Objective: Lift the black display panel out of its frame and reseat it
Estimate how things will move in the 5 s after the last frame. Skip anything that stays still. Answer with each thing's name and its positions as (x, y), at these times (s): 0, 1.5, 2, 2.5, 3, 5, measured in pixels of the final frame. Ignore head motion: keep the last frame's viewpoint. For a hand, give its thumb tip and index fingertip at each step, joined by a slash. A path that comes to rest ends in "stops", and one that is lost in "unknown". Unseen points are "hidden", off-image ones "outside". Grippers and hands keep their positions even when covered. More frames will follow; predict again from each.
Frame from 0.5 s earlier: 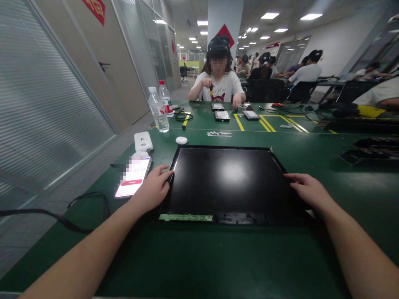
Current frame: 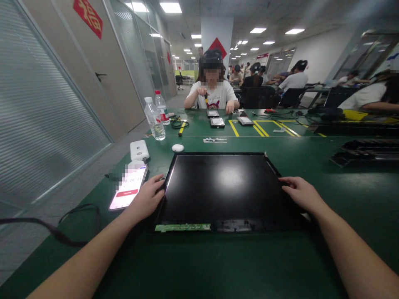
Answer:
left hand: (164, 188)/(170, 183) (172, 183)/(174, 176) (171, 189)/(175, 178) (169, 185)/(174, 178) (171, 186)/(174, 172) (178, 198)/(182, 188)

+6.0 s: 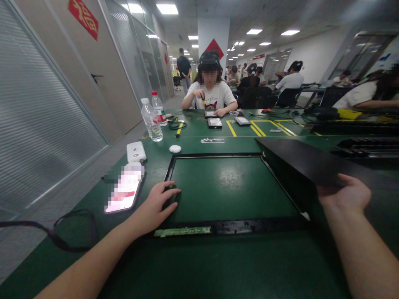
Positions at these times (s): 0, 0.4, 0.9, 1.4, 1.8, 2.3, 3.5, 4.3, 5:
black display panel: (325, 162) (312, 162) (307, 161) (307, 160) (314, 161) hidden (239, 144) (229, 168) (227, 172)
left hand: (176, 203)/(182, 192) (177, 203)/(181, 193) (177, 204)/(182, 192) (177, 203)/(182, 192) (176, 204)/(182, 193) (174, 195)/(178, 184) (162, 182)/(157, 168) (176, 194)/(171, 179) (178, 195)/(170, 175)
right hand: (335, 176)/(342, 174) (319, 181)/(328, 178) (314, 180)/(318, 173) (314, 180)/(317, 172) (324, 179)/(334, 176) unknown

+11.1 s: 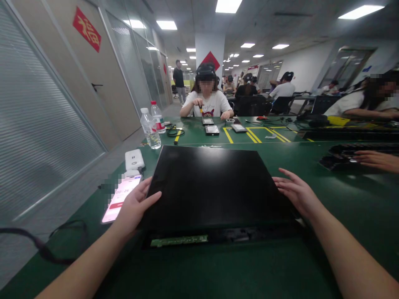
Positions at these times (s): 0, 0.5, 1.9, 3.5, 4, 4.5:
black display panel: (214, 187) (211, 189) (218, 193) stops
left hand: (164, 190)/(160, 176) (160, 189)/(159, 178) (178, 197)/(172, 183) (174, 201)/(171, 185) stops
right hand: (277, 183)/(276, 170) (273, 183)/(273, 172) (276, 181)/(276, 180) (307, 177)/(293, 176) (360, 155)/(335, 143) unknown

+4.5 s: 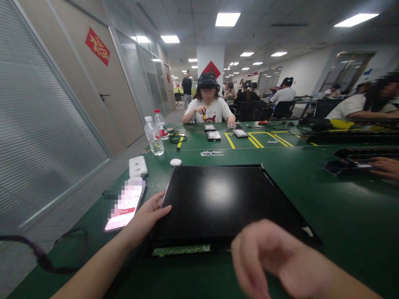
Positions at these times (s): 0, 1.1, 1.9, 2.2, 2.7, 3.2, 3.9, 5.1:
left hand: (177, 207)/(174, 191) (174, 203)/(173, 188) (171, 209)/(171, 197) (170, 209)/(171, 198) (170, 209)/(170, 198) (170, 209)/(171, 197) (170, 209)/(171, 197) (175, 234)/(186, 215)

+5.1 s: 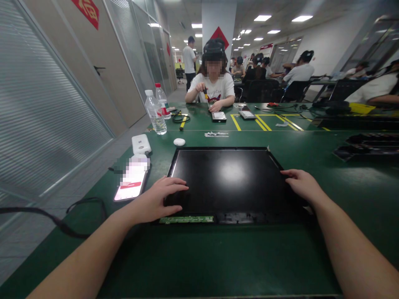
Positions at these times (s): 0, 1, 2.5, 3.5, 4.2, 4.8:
left hand: (180, 206)/(190, 190) (176, 210)/(188, 195) (179, 210)/(189, 196) (171, 183)/(173, 178) (167, 172)/(168, 163) (173, 177)/(165, 165)

